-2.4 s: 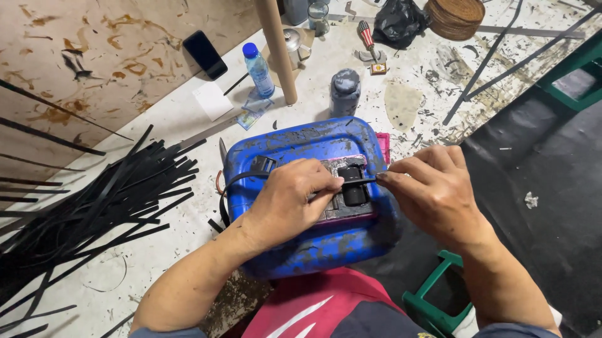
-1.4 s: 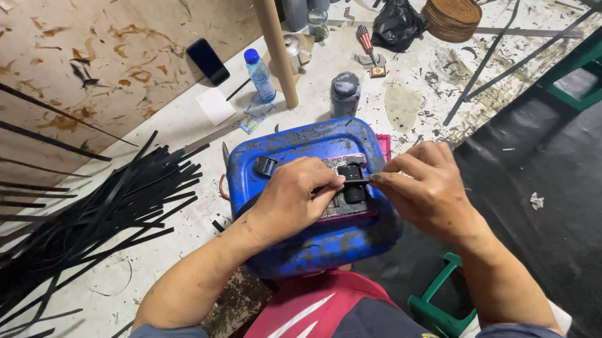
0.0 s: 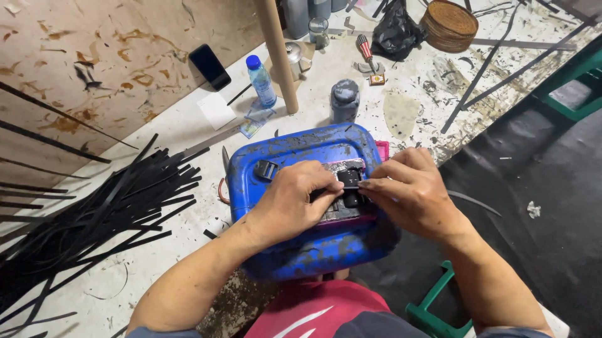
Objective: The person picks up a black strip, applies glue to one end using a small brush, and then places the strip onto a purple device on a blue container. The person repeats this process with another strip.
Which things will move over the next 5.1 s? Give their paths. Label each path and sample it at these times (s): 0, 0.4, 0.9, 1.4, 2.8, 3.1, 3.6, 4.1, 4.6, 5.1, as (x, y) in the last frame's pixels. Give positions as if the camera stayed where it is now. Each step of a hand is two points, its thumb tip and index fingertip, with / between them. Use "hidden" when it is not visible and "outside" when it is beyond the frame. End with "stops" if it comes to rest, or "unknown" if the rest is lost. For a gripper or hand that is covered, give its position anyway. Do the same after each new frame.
right hand: (362, 186)/(365, 188) (356, 186)/(359, 188) (356, 186)/(360, 188) (362, 184)/(364, 187) (373, 181)/(377, 185) (375, 181)/(378, 185) (379, 183)/(380, 185) (376, 185)/(380, 190) (380, 183)/(384, 187) (379, 183)/(384, 186)

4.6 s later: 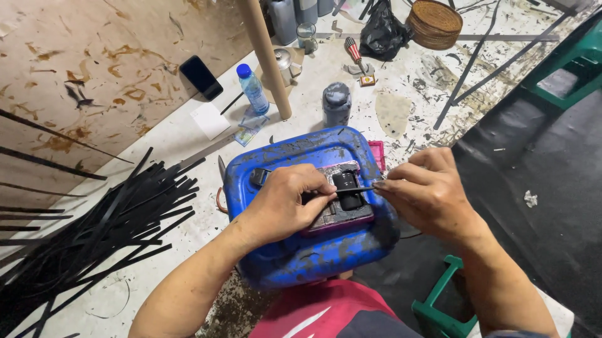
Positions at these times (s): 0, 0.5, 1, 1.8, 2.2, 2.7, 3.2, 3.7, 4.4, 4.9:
right hand: (378, 186)/(382, 190) (377, 186)/(382, 189) (379, 189)/(385, 193) (356, 191)/(363, 195) (355, 189)/(361, 194) (354, 187)/(359, 194) (357, 189)/(362, 194) (356, 190)/(360, 194) (380, 188)/(386, 191) (378, 190)/(384, 193)

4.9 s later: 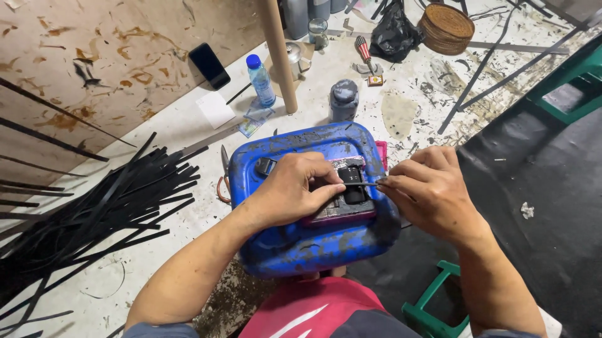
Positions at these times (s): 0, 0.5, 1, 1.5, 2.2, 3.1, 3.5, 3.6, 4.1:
long black strip: (360, 184) (360, 183) (360, 181) (357, 182) (374, 181) (405, 182) (414, 182) (419, 183) (431, 197)
left hand: (339, 188)/(338, 187) (339, 188)/(338, 186) (339, 187)/(338, 185) (335, 189)/(338, 187) (344, 183)/(351, 181) (373, 179)/(383, 172) (380, 179)/(390, 169) (386, 181)/(395, 167) (377, 200)/(364, 204)
right hand: (380, 184)/(387, 187) (382, 182)/(388, 186) (377, 179)/(380, 183) (377, 178)/(381, 184) (397, 178)/(401, 182) (431, 178)/(437, 183) (438, 182)/(444, 185) (442, 182)/(450, 188) (459, 197)/(465, 210)

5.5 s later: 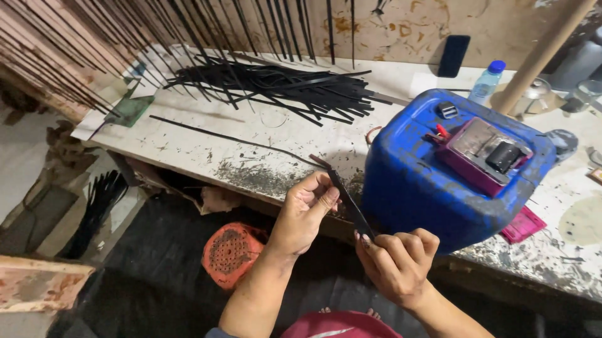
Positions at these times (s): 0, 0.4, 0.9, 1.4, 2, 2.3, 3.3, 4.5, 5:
long black strip: (351, 205) (323, 207) (343, 215) (407, 236) hidden hidden (516, 281) (501, 296) (488, 290)
thin metal applicator rod: hidden hidden hidden hidden (517, 221) (498, 223) (554, 268) (562, 250) (516, 259)
left hand: (340, 190)/(338, 193) (312, 193)/(311, 193) (337, 204)/(339, 206) (403, 228)/(401, 234) (540, 268)/(537, 278) (573, 275)/(565, 286) (513, 264)/(514, 258) (497, 263)/(494, 258) (491, 242)/(482, 238)
right hand: (357, 232)/(370, 248) (329, 231)/(340, 246) (388, 229)/(395, 230) (545, 226)/(551, 237) (537, 224)/(535, 224) (511, 230)/(515, 238) outside (595, 275)/outside (563, 257)/(570, 260)

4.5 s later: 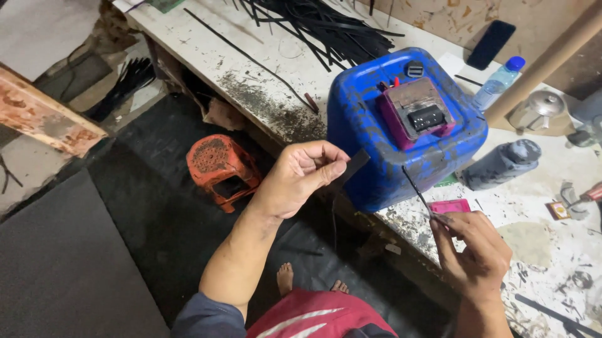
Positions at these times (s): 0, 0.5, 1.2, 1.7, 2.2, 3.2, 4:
long black strip: (337, 192) (304, 159) (284, 169) (287, 171) (288, 166) (289, 155) (290, 136)
thin metal applicator rod: (420, 194) (371, 179) (340, 160) (338, 165) (335, 172) (332, 176) (328, 189)
left hand: (345, 167)/(348, 165) (316, 118)/(317, 119) (295, 112)/(297, 115) (298, 109)/(301, 110) (299, 99)/(301, 104) (305, 72)/(308, 74) (305, 32)/(313, 29)
right hand: (434, 222)/(446, 221) (404, 187)/(404, 188) (382, 158)/(379, 158) (379, 161)/(383, 165) (378, 169)/(373, 167) (374, 178)/(371, 175) (367, 189)/(365, 189)

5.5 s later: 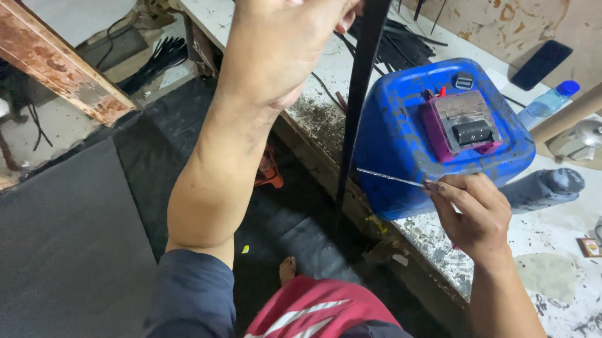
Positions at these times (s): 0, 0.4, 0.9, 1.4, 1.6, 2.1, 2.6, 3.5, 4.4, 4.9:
long black strip: hidden hidden hidden (334, 106) (333, 113) (335, 133) (346, 153) (390, 222) (495, 302) (497, 291)
thin metal applicator rod: (393, 178) (382, 187) (372, 196) (387, 201) (388, 200) (385, 186) (405, 184) (554, 220) (472, 228) (577, 239)
right hand: (428, 187)/(433, 187) (413, 198)/(416, 197) (401, 203)/(400, 207) (412, 213)/(414, 210) (413, 212)/(414, 207) (414, 196)/(417, 194) (430, 195)/(438, 189) (522, 247)/(525, 248) (464, 244)/(460, 248) (487, 326)/(496, 317)

